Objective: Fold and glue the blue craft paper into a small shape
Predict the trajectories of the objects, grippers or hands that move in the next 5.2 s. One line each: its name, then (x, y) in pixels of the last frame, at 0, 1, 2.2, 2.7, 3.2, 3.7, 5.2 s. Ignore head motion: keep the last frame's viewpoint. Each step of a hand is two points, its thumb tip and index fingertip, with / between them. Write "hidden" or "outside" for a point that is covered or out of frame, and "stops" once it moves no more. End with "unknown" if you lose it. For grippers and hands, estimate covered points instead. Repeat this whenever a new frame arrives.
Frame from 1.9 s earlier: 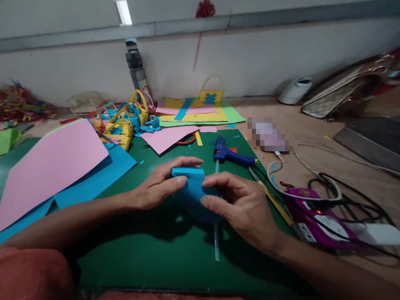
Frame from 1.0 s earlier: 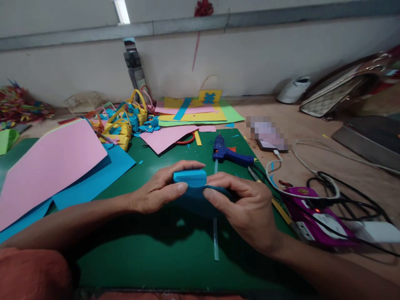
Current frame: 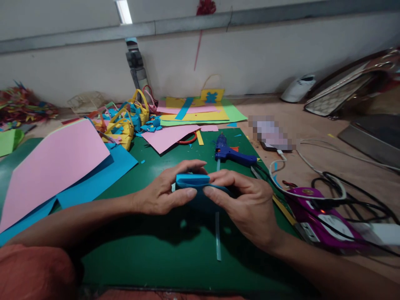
folded blue craft paper: (199, 193) (200, 195) (195, 204) (200, 215) (203, 213) (200, 208) (205, 210)
left hand: (197, 194)/(209, 164) (197, 195)/(212, 164) (180, 186)/(207, 164) (180, 202)/(215, 177) (187, 198)/(214, 177) (196, 203)/(212, 173) (201, 216)/(216, 179)
right hand: (205, 185)/(211, 191) (207, 185)/(210, 186) (199, 212)/(182, 198) (195, 214)/(198, 219) (194, 205)/(201, 211) (187, 193)/(190, 196) (194, 196)/(195, 201)

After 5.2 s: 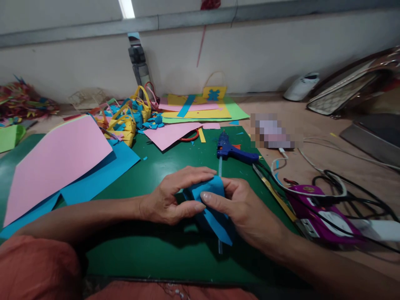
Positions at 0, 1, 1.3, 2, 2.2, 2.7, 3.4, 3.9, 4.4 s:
folded blue craft paper: (209, 206) (213, 204) (213, 200) (214, 195) (214, 196) (213, 200) (213, 199) (212, 203) (213, 204)
left hand: (205, 212)/(221, 175) (205, 208)/(219, 176) (204, 199)/(214, 170) (200, 194)/(210, 163) (201, 196)/(213, 166) (199, 202)/(220, 170) (199, 196)/(219, 162) (200, 193)/(222, 165) (197, 190)/(219, 165)
right hand: (199, 192)/(199, 197) (205, 195)/(208, 200) (214, 190)/(209, 169) (211, 222)/(203, 183) (212, 208)/(208, 188) (214, 200)/(206, 199) (214, 192)/(214, 199) (213, 194)/(217, 206) (220, 187)/(215, 195)

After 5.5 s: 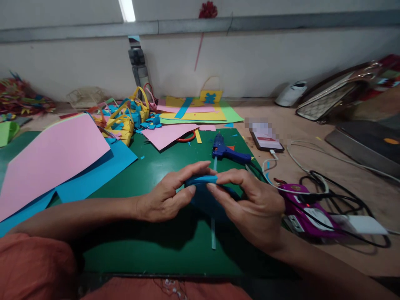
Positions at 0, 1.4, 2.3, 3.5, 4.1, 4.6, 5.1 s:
folded blue craft paper: (205, 195) (179, 179) (180, 184) (181, 181) (181, 182) (180, 183) (183, 184)
left hand: (197, 189)/(218, 162) (156, 194)/(155, 193) (188, 230)/(173, 204) (193, 241)/(173, 216) (191, 239)/(171, 219) (191, 236)/(172, 217) (171, 210)/(171, 191)
right hand: (212, 181)/(217, 186) (182, 214)/(178, 212) (193, 198)/(180, 200) (186, 203)/(179, 204) (184, 206)/(181, 207) (186, 208)/(181, 205) (188, 215)/(187, 219)

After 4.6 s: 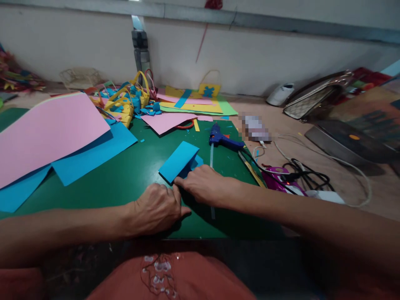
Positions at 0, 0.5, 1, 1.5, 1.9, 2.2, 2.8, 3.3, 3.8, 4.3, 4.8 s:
folded blue craft paper: (181, 163) (184, 163) (189, 157) (186, 157) (182, 163) (184, 171) (192, 173) (193, 160) (190, 180) (182, 180) (185, 177)
left hand: (190, 209)/(173, 194) (174, 183)/(174, 168) (165, 161)/(172, 155) (176, 154)/(180, 133) (180, 142)/(184, 139) (179, 142)/(183, 142) (180, 145)/(188, 143) (183, 157)/(187, 137) (170, 125)/(192, 150) (171, 196)/(157, 190) (176, 200)/(166, 199)
right hand: (186, 185)/(180, 185) (188, 191)/(186, 196) (190, 184)/(188, 190) (202, 160)/(195, 166) (206, 155)/(201, 160) (198, 156)/(196, 152) (202, 158)/(204, 159) (205, 163)/(208, 168) (205, 169)/(207, 172) (208, 182)/(204, 188) (196, 178)/(197, 178)

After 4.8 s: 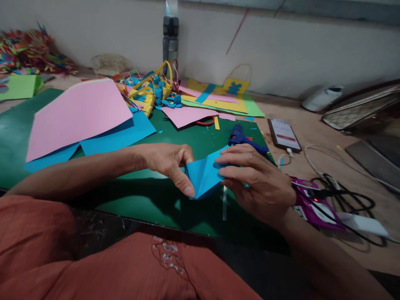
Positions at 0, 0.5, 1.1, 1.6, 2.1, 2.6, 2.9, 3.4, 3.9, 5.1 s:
folded blue craft paper: (206, 174) (207, 170) (211, 162) (210, 167) (205, 176) (202, 179) (207, 174) (208, 175) (205, 180) (204, 184)
left hand: (194, 196)/(183, 193) (201, 195)/(191, 193) (207, 188)/(197, 184) (206, 190)/(197, 185) (205, 199)/(196, 193) (206, 202)/(194, 191) (203, 197)/(194, 190) (202, 203)/(192, 194) (201, 206)/(193, 198) (205, 179)/(187, 187)
right hand: (217, 177)/(219, 178) (219, 174)/(209, 186) (229, 169)/(217, 180) (226, 171)/(215, 184) (221, 174)/(215, 192) (206, 176)/(214, 188) (212, 171)/(212, 172) (210, 179)/(209, 170) (206, 182)/(207, 175) (208, 183)/(209, 178)

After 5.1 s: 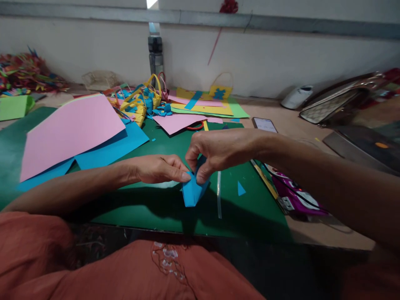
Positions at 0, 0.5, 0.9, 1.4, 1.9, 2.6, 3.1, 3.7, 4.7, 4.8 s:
folded blue craft paper: (195, 184) (193, 182) (193, 186) (193, 186) (194, 143) (197, 163) (198, 167) (197, 171) (199, 166) (199, 166)
left hand: (194, 180)/(180, 189) (181, 207)/(179, 199) (184, 202)/(186, 200) (186, 201)/(186, 199) (182, 168)/(178, 170) (173, 177)/(164, 178) (178, 186)/(171, 183) (187, 203)/(185, 182) (194, 203)/(181, 191) (194, 203)/(182, 191)
right hand: (199, 183)/(200, 179) (194, 179)/(196, 174) (198, 183)/(199, 179) (197, 183)/(197, 181) (190, 160)/(193, 169) (192, 174)/(194, 185) (189, 189)/(190, 185) (200, 185)/(187, 184) (194, 178)/(193, 181) (195, 179)/(194, 181)

